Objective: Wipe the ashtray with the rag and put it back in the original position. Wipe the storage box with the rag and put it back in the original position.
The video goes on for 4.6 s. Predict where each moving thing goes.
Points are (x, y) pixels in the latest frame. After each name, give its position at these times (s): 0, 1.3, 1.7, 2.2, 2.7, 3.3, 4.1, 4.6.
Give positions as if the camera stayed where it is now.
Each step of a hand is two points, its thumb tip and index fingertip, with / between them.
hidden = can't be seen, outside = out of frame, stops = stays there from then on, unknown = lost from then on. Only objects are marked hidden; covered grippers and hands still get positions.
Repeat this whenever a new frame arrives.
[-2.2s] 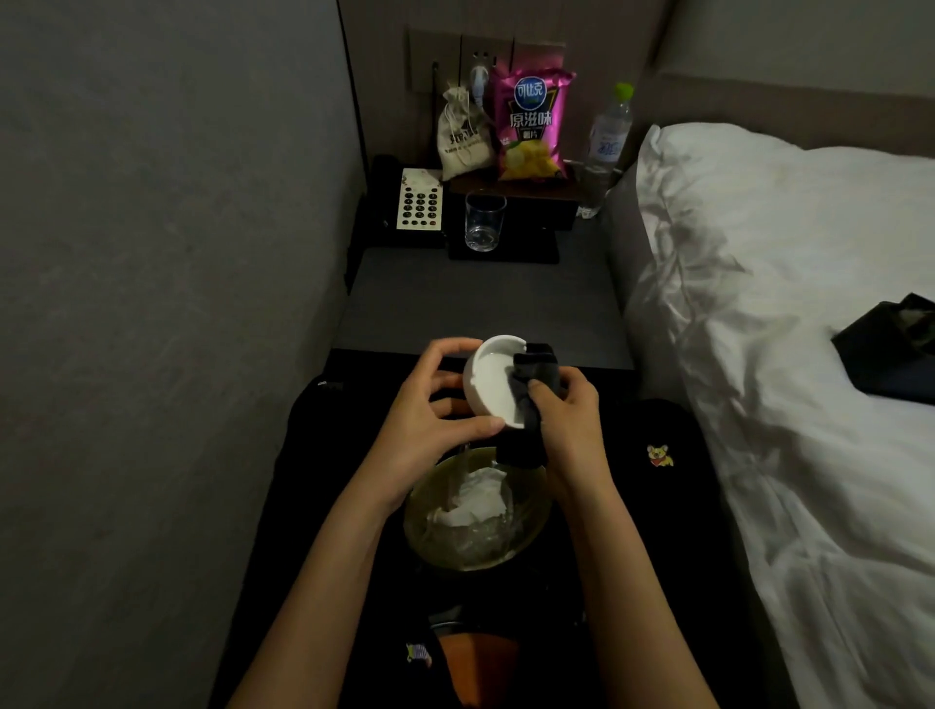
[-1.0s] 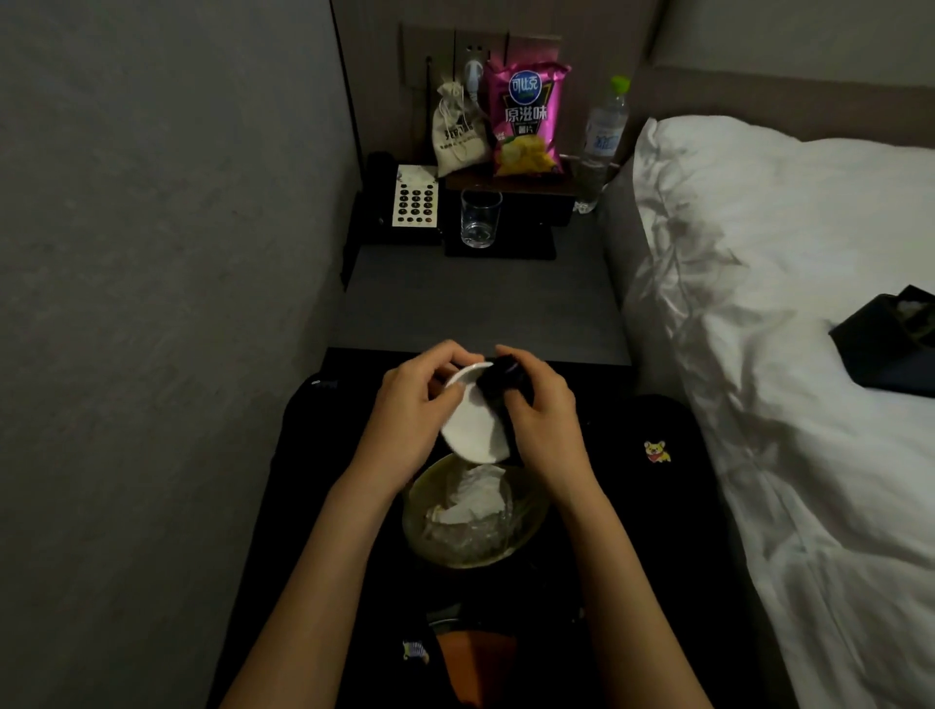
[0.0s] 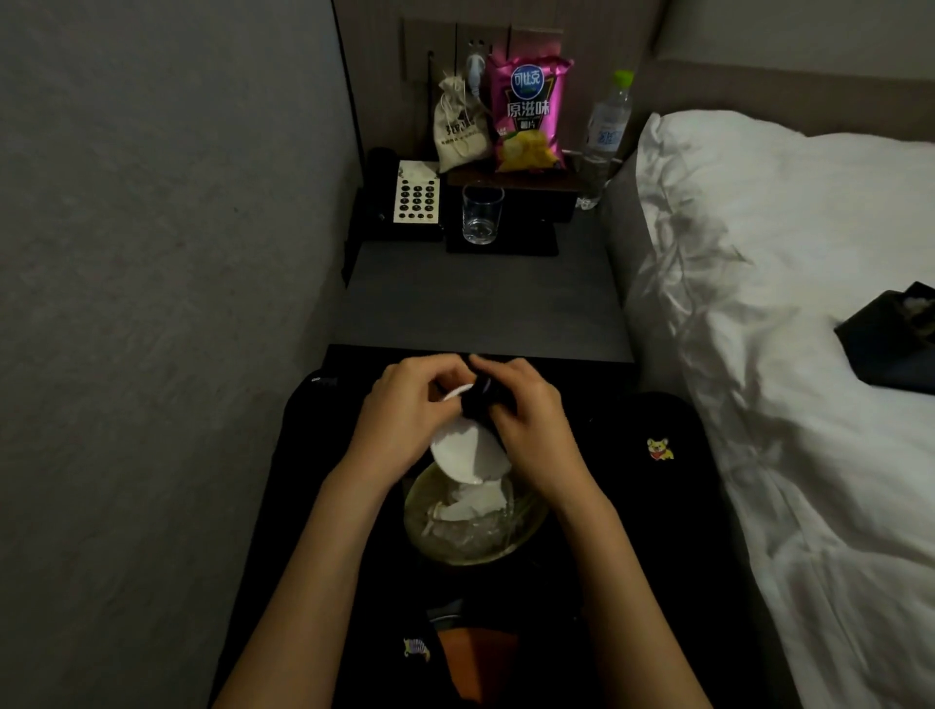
white ceramic ashtray: (469, 437) (502, 398) (508, 347) (531, 247) (538, 228) (539, 219) (529, 226) (529, 226)
dark grey and purple rag: (485, 396) (532, 366) (548, 365) (560, 264) (560, 239) (566, 242) (704, 303) (729, 347)
dark two-compartment storage box: (893, 341) (893, 341) (893, 341) (893, 341) (893, 341) (893, 341) (893, 341) outside
left hand: (471, 398)/(476, 390) (529, 447)/(498, 329) (536, 388)/(504, 290) (547, 270)/(512, 215) (551, 245)/(523, 205) (542, 232)/(525, 193) (686, 303)/(683, 273) (707, 318)/(740, 304)
right hand: (496, 397)/(478, 350) (525, 357)/(505, 365) (549, 330)/(509, 339) (553, 269)/(554, 266) (559, 242)/(561, 240) (568, 240)/(565, 243) (725, 270)/(706, 292) (878, 356)/(910, 345)

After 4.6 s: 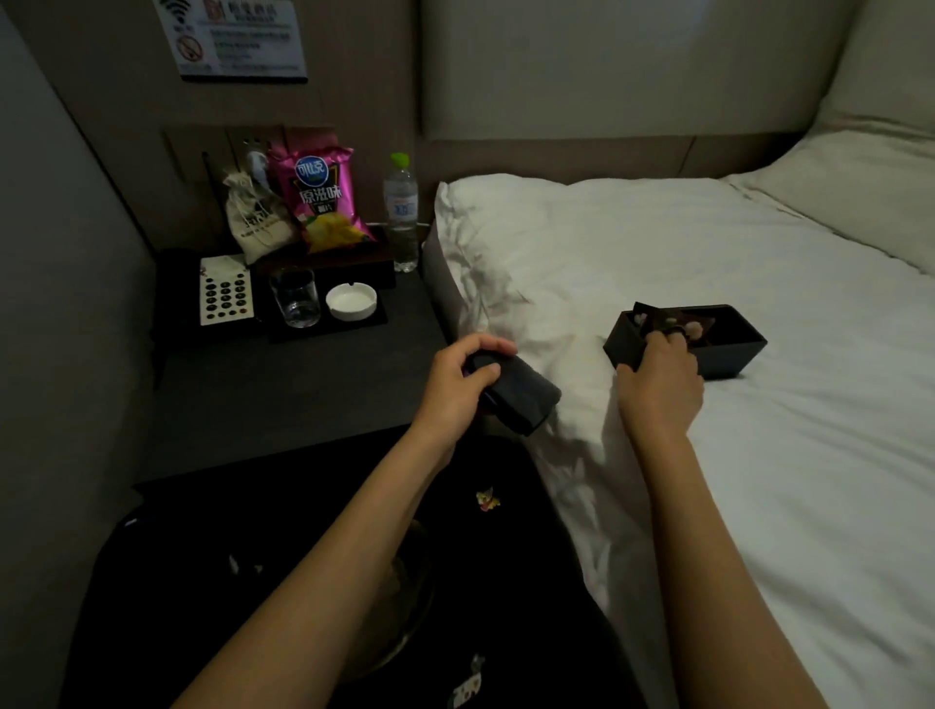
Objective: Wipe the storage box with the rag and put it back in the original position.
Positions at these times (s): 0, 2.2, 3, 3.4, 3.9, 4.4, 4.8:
dark grey and purple rag: (516, 392) (309, 377) (309, 395) (352, 403) (292, 416) (329, 417) (374, 405)
dark two-compartment storage box: (687, 342) (258, 476) (262, 471) (276, 444) (256, 458) (299, 521) (315, 484)
brown floral tea packet: (673, 323) (196, 437) (210, 433) (233, 405) (228, 407) hidden hidden
left hand: (492, 370)/(513, 353) (164, 538)/(189, 474) (188, 525)/(191, 463) (238, 457)/(189, 430) (243, 460)/(212, 411) (265, 515)/(290, 440) (218, 466)/(269, 455)
right hand: (633, 364)/(652, 350) (346, 402)/(312, 401) (338, 399)/(302, 409) (322, 440)/(332, 415) (291, 431)/(294, 417) (325, 436)/(308, 417) (391, 419)/(385, 426)

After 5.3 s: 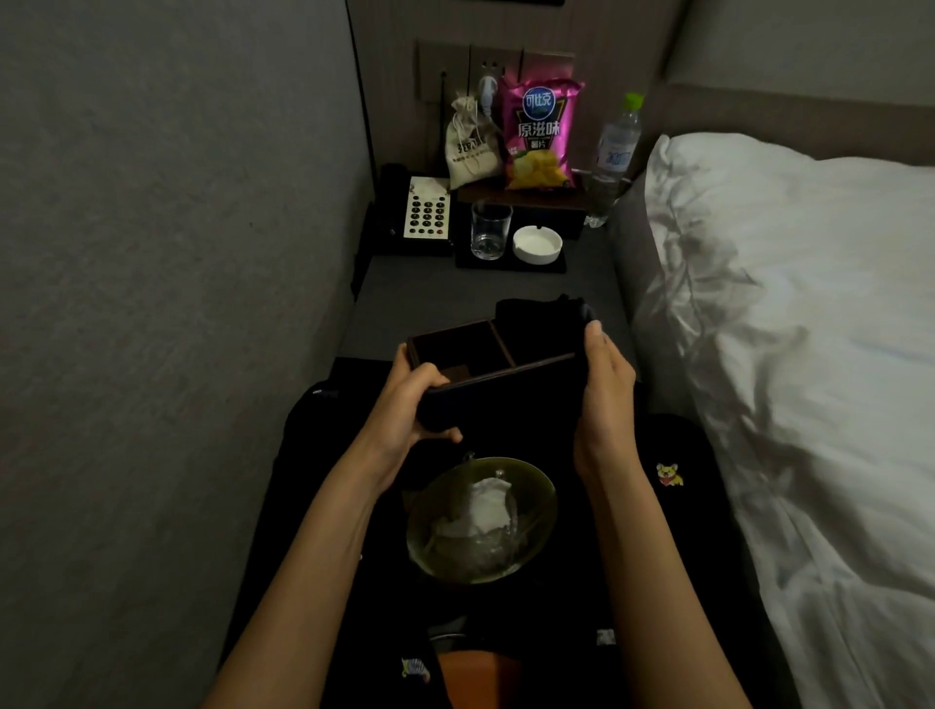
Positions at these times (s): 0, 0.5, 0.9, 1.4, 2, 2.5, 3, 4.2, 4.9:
dark grey and purple rag: (546, 319) (557, 354) (557, 359) (539, 331) (586, 352) (605, 388) (487, 410) (537, 238) (537, 238)
dark two-compartment storage box: (497, 377) (508, 376) (476, 359) (499, 415) (518, 407) (521, 378) (520, 335) (489, 269) (472, 273)
brown floral tea packet: hidden hidden (513, 363) (499, 419) (505, 393) (482, 366) (489, 326) (471, 259) (460, 248)
left hand: (446, 377)/(446, 351) (447, 335)/(429, 327) (466, 349)/(395, 320) (482, 373)/(487, 332) (463, 347)/(481, 346) (506, 415)/(469, 351) (504, 374)/(466, 320) (467, 291)/(461, 251) (453, 290)/(452, 242)
right hand: (589, 324)/(555, 332) (567, 368)/(558, 362) (543, 359)/(528, 347) (543, 342)/(526, 322) (581, 369)/(570, 365) (627, 354)/(579, 342) (523, 372)/(472, 353) (528, 253)/(533, 234) (477, 243)/(474, 239)

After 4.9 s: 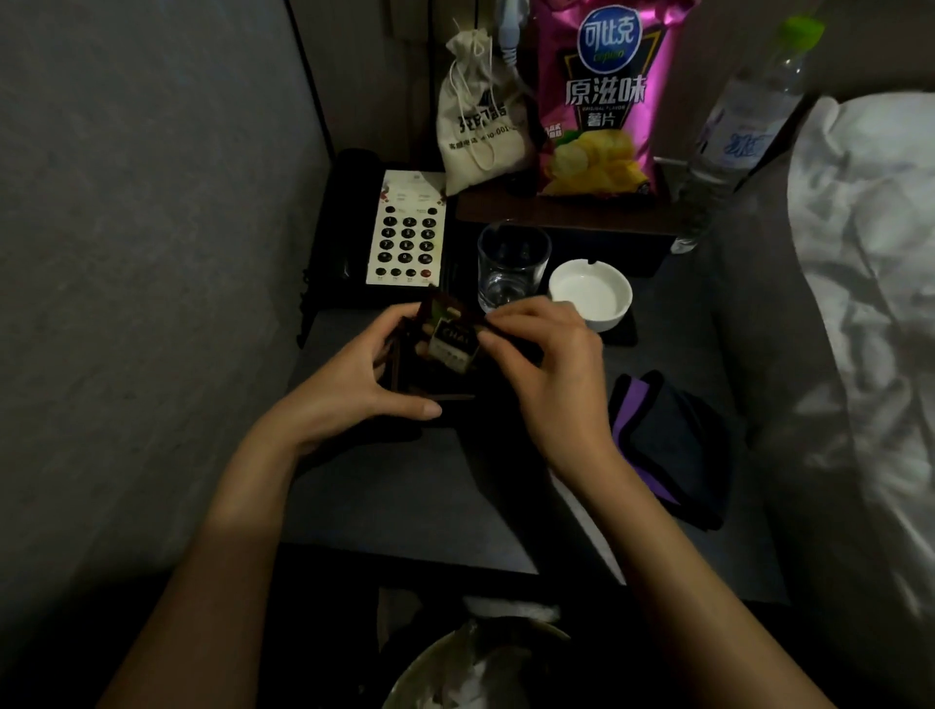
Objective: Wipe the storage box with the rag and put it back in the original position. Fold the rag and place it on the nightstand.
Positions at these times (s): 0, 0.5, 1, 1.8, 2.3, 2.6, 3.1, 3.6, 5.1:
dark grey and purple rag: (671, 444) (671, 444) (671, 444) (671, 444) (671, 444) (671, 444) (671, 444) (671, 444) (650, 442)
dark two-compartment storage box: (475, 374) (482, 374) (482, 374) (482, 374) (482, 374) (482, 374) (483, 373) (425, 348) (353, 369)
brown floral tea packet: (451, 339) (562, 304) (536, 353) (531, 357) (532, 357) (535, 357) (534, 358) (480, 330) (432, 329)
blue floral tea packet: hidden (438, 357) (434, 296) (426, 309) (439, 358) (441, 363) (434, 358) (378, 318) (333, 315)
left hand: (438, 413)/(439, 314) (423, 335)/(428, 330) (392, 294)/(392, 288) (413, 331)/(420, 301) (423, 351)/(409, 357) (428, 341)/(412, 344) (426, 410)/(398, 305) (350, 374)/(343, 296) (317, 373)/(329, 339)
right hand: (484, 331)/(479, 320) (601, 295)/(594, 295) (561, 345)/(566, 347) (546, 343)/(556, 301) (541, 344)/(552, 302) (539, 396)/(545, 302) (549, 415)/(548, 308) (484, 385)/(510, 298) (626, 415)/(667, 399)

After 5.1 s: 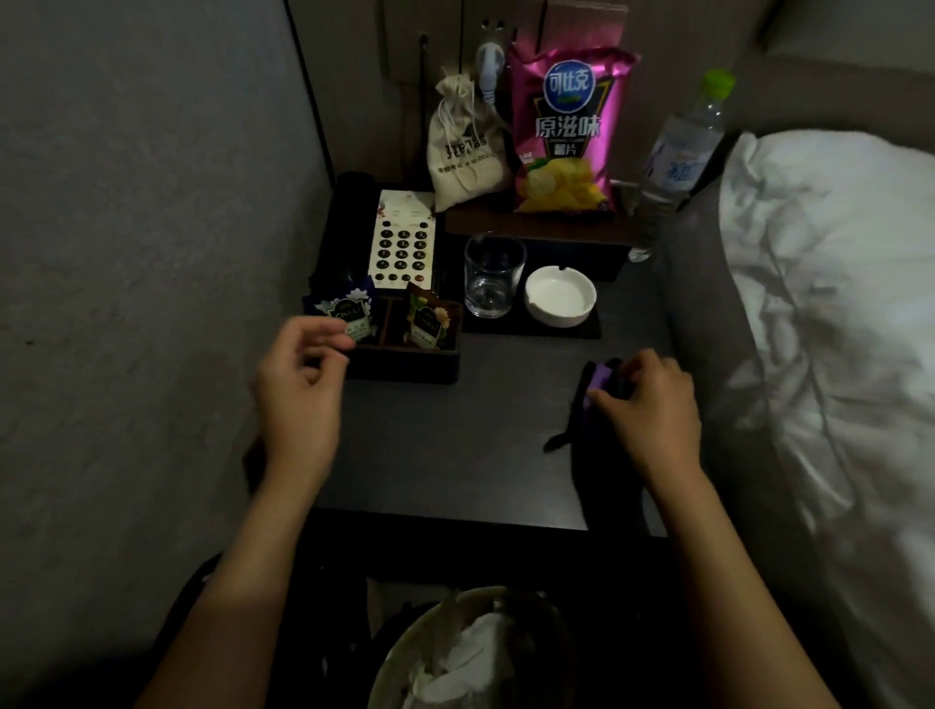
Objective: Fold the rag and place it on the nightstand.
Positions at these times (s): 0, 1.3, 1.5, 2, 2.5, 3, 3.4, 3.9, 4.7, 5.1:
dark grey and purple rag: (605, 402) (542, 554) (568, 614) (545, 577) (601, 563) (561, 542) (560, 551) (555, 548) (549, 523) (579, 572)
left hand: (332, 357)/(345, 324) (557, 350)/(567, 342) (581, 365)/(587, 379) (449, 292)/(452, 320) (439, 343)/(439, 358) (432, 454)/(443, 448) (427, 515)/(433, 513) (440, 540)/(436, 533) (447, 446)/(435, 437) (470, 434)/(467, 421)
right hand: (591, 393)/(625, 379) (568, 404)/(559, 378) (552, 409)/(547, 395) (650, 425)/(656, 422) (691, 373)/(689, 370) (653, 442)/(649, 425) (645, 533)/(634, 515) (642, 547)/(633, 532) (636, 471)/(651, 468) (641, 452)/(664, 455)

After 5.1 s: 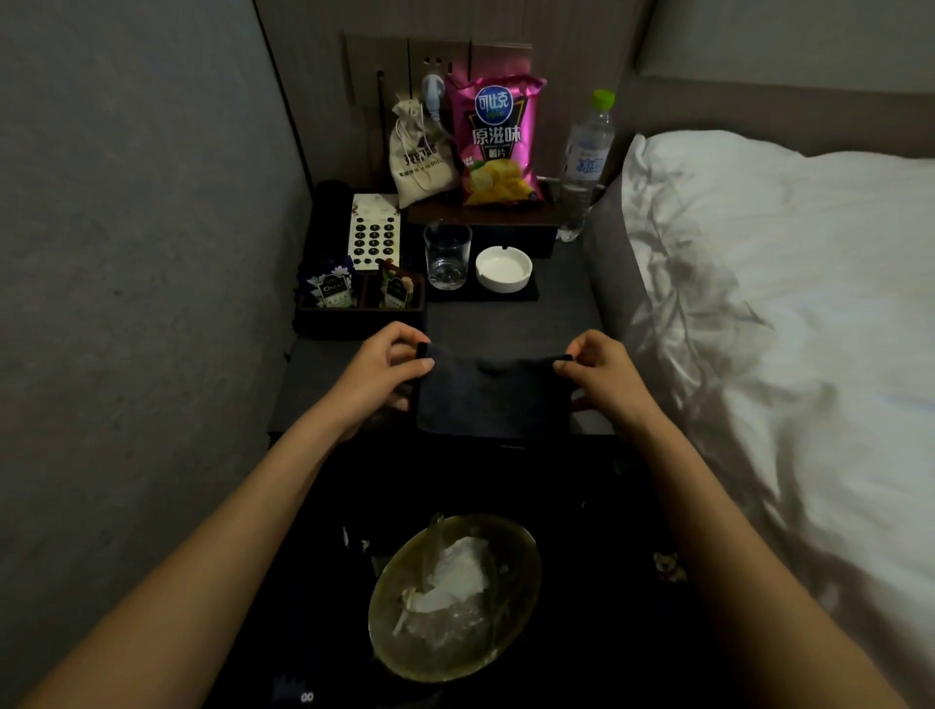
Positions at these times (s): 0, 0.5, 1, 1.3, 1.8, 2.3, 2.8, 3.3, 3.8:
dark grey and purple rag: (491, 395) (476, 401) (476, 410) (475, 401) (481, 412) (485, 404) (483, 401) (516, 385) (549, 343)
left hand: (431, 357)/(428, 345) (477, 371)/(477, 347) (488, 378)/(483, 343) (468, 383)/(475, 331) (437, 398)/(452, 354) (442, 391)/(458, 355) (460, 410)/(472, 374) (489, 396)/(505, 373) (522, 352)/(541, 340)
right hand: (557, 363)/(571, 360) (487, 362)/(503, 359) (486, 343)/(488, 367) (502, 346)/(497, 351) (508, 395)/(514, 366) (516, 389)/(520, 377) (495, 421)/(499, 372) (537, 412)/(526, 358) (575, 371)/(559, 320)

